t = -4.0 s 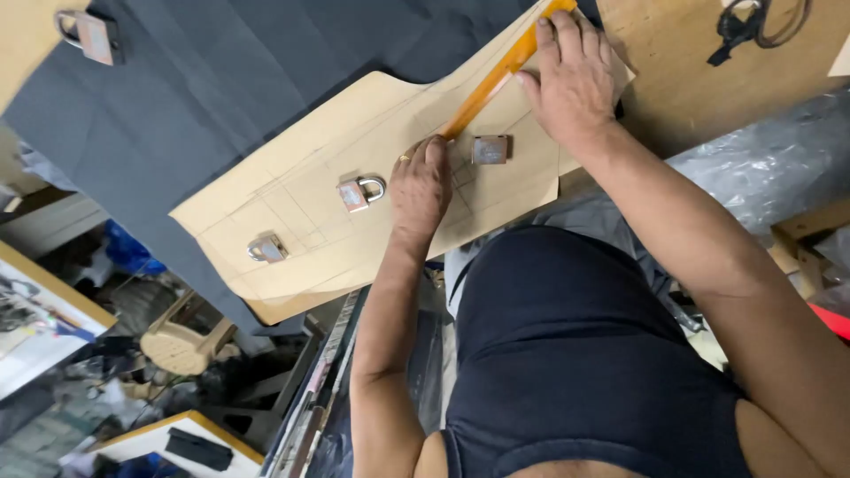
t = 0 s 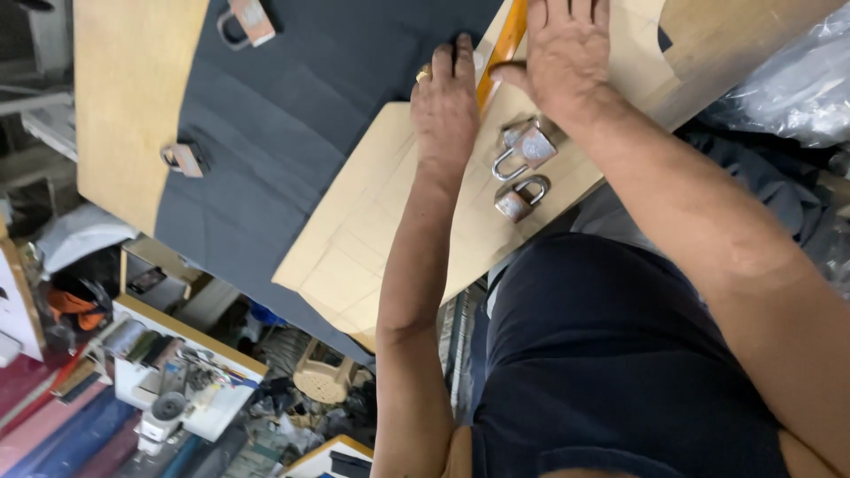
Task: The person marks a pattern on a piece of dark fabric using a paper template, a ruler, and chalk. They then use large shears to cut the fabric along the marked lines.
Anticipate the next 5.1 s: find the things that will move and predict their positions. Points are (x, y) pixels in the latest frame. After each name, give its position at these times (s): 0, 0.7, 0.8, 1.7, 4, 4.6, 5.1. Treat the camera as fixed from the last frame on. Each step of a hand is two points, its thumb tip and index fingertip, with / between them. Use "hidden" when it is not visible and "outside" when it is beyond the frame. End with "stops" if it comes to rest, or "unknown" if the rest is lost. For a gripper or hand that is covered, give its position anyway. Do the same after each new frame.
orange ruler: (503, 48) (486, 83) (485, 82) (494, 61) hidden hidden (482, 83)
white tailor's chalk: (477, 60) (474, 39) (477, 35) (489, 21) (481, 49) (481, 80) (482, 109)
left hand: (462, 79)/(460, 37) (466, 39)/(463, 48) (468, 38)/(467, 44) (481, 23)/(477, 31) (474, 47)/(473, 56) (456, 73)/(458, 75) (471, 120)/(475, 105)

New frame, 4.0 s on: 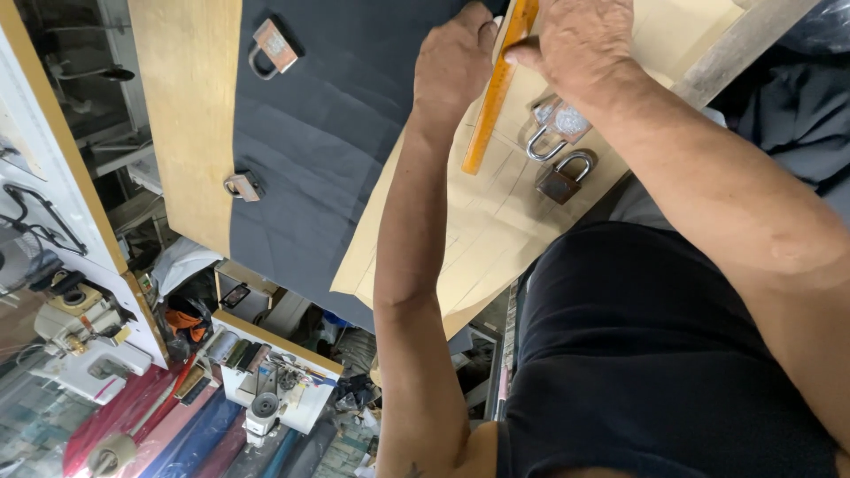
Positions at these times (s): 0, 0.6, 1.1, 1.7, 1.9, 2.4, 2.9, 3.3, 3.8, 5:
orange ruler: hidden hidden (497, 58) (476, 105) (476, 105) (476, 105) (476, 105) (476, 105) (476, 105) (458, 147)
white tailor's chalk: (497, 23) (501, 56) (504, 86) (568, 30) (573, 16) (572, 18) (562, 24) (565, 24) (567, 18) (561, 26)
copper padlock with open shackle: (560, 129) (560, 129) (560, 129) (560, 129) (578, 103) (491, 201) (482, 213) stops
copper padlock with closed shackle: (566, 177) (566, 177) (566, 177) (566, 177) (566, 177) (566, 177) (566, 177) (566, 177) (513, 191) (442, 247)
left hand: (488, 22)/(490, 31) (475, 53)/(476, 55) (494, 101)/(497, 83) (527, 138)/(502, 123) (573, 137)/(569, 100) (505, 202)/(475, 200) (558, 110)/(555, 80) (451, 192)/(427, 183) (516, 220)/(495, 201) (544, 143)/(546, 149)

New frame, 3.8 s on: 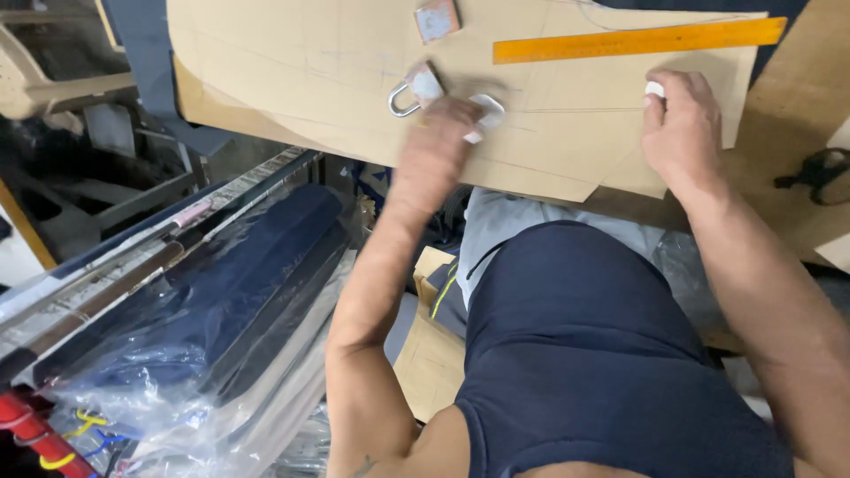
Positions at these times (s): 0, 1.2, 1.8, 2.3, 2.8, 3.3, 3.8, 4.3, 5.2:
orange ruler: (637, 41) (547, 38) (555, 37) (549, 43) (549, 43) (549, 43) (549, 43) (549, 43) (567, 45)
white tailor's chalk: (655, 89) (650, 87) (626, 46) outside outside outside outside (577, 1) (585, 9)
copper padlock with closed shackle: (481, 117) (351, 62) stops
left hand: (453, 135)/(469, 105) (548, 125)/(539, 128) (577, 82)/(547, 7) (585, 83)/(549, 7) (590, 82)/(553, 5) (594, 80)/(557, 4) (596, 81)/(560, 5) (596, 80)/(558, 6) (614, 70)/(556, 13)
right hand: (654, 93)/(650, 74) (651, 93)/(650, 80) (630, 47)/(624, 37) outside outside outside outside outside/(592, 3) (589, 3)/(606, 3)

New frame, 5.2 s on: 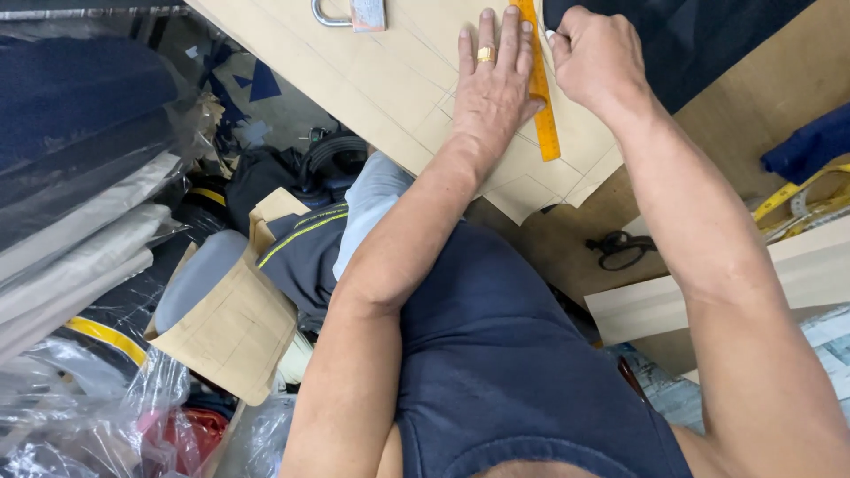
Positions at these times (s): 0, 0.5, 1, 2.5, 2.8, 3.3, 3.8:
orange ruler: (534, 60) (538, 74) (544, 75) (549, 74) (554, 75) (562, 74) (557, 91)
white tailor's chalk: (550, 37) (573, 34) (556, 47) (562, 56) (569, 55) (569, 61) (601, 109)
left hand: (543, 106)/(528, 23) (522, 98)/(533, 60) (538, 117)/(545, 70) (527, 123)/(550, 80) (535, 125)/(554, 82) (531, 125)/(554, 83) (514, 133)/(524, 100)
right hand: (556, 33)/(567, 43) (581, 32)/(575, 41) (556, 42)/(559, 50) (565, 55)/(581, 59) (572, 54)/(580, 56) (572, 60)/(585, 67) (610, 102)/(610, 106)

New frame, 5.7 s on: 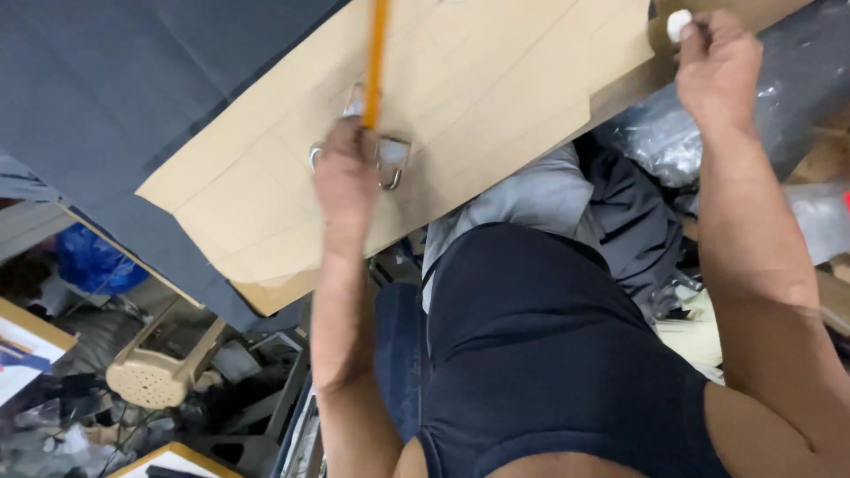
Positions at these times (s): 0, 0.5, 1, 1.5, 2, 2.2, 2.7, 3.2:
orange ruler: (377, 53) (204, 78) (192, 16) stops
tan paper template: (418, 133) (418, 133) (418, 133) (418, 133) (418, 133) (417, 105) (397, 136) (349, 146)
copper padlock with open shackle: (392, 159) (392, 159) (392, 159) (385, 165) (384, 164) (384, 164) (390, 159) (486, 60)
copper padlock with closed shackle: (320, 159) (320, 159) (317, 173) (299, 170) (344, 110) (351, 105) (358, 114) (358, 114)
left hand: (363, 138)/(364, 123) (184, 82)/(186, 82) (343, 199)/(335, 166) (340, 170)/(321, 148) (369, 126)/(340, 90) (371, 135)/(348, 104) (405, 167)/(378, 140) (488, 81)/(494, 24)

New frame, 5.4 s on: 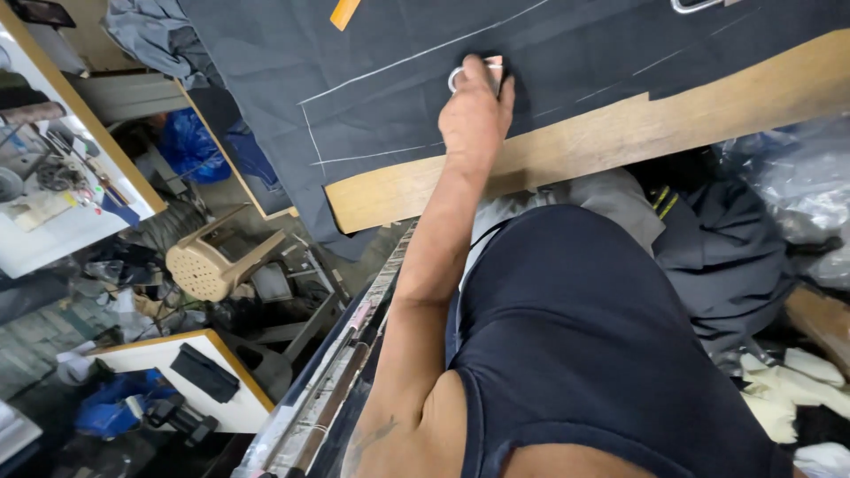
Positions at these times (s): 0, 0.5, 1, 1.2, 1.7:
tan paper template: hidden hidden outside (818, 24) outside
copper padlock with closed shackle: (478, 74) (376, 115) (348, 132) stops
left hand: (511, 77)/(474, 70) (406, 106)/(370, 103) (392, 127)/(362, 110) (512, 119)/(511, 98) outside

